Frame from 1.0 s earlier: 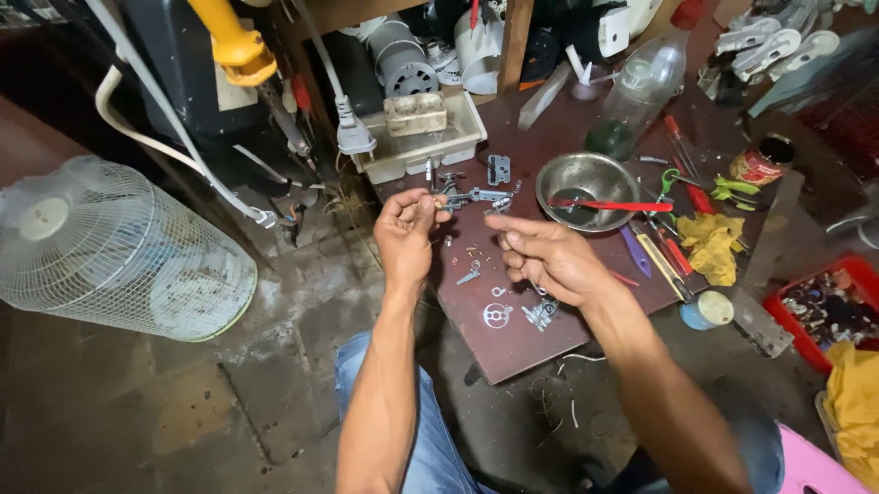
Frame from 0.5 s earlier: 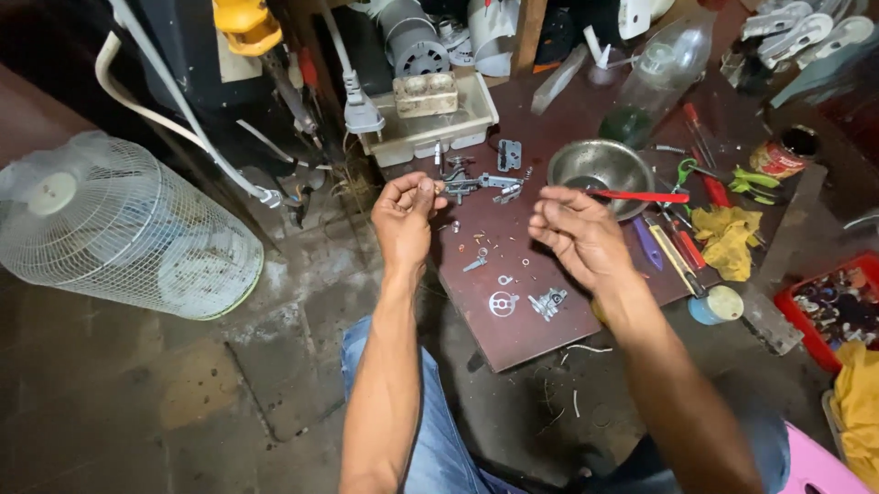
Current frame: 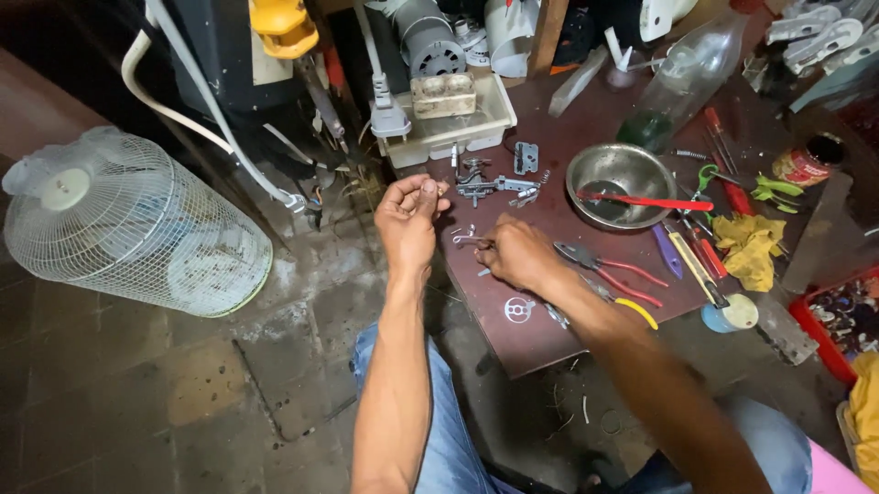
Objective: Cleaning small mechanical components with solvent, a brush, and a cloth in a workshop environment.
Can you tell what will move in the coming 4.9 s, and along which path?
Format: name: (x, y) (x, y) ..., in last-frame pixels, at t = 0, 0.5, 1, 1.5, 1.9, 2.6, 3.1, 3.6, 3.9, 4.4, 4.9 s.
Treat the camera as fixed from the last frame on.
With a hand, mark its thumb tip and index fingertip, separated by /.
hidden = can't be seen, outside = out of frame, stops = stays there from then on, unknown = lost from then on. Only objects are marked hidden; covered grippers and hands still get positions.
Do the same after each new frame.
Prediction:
small brass component: (439, 188) (439, 186) (479, 195) (559, 217) (573, 223) (579, 224) (584, 225) stops
thin metal wire tool: (471, 240) (468, 238) (510, 233) (564, 227) (621, 221) (683, 196) (666, 206) (652, 212) (641, 218) (638, 225) (638, 226)
left hand: (431, 183)/(427, 177) (432, 183)/(428, 178) (486, 204)/(474, 185) (564, 229)/(558, 214) (571, 231)/(561, 212) (588, 236)/(569, 210) (589, 234)/(584, 219) (586, 233)/(580, 217) (584, 233)/(565, 192) (587, 234)/(557, 182) (587, 231)/(564, 184)
right hand: (484, 255)/(483, 251) (481, 254)/(489, 258) (506, 218)/(508, 209) (571, 220)/(569, 209) (586, 230)/(584, 219) (694, 186)/(636, 194) (635, 215)/(616, 208) (627, 217)/(609, 214) (618, 219)/(605, 218) (619, 226)/(607, 236) (629, 229)/(612, 239)

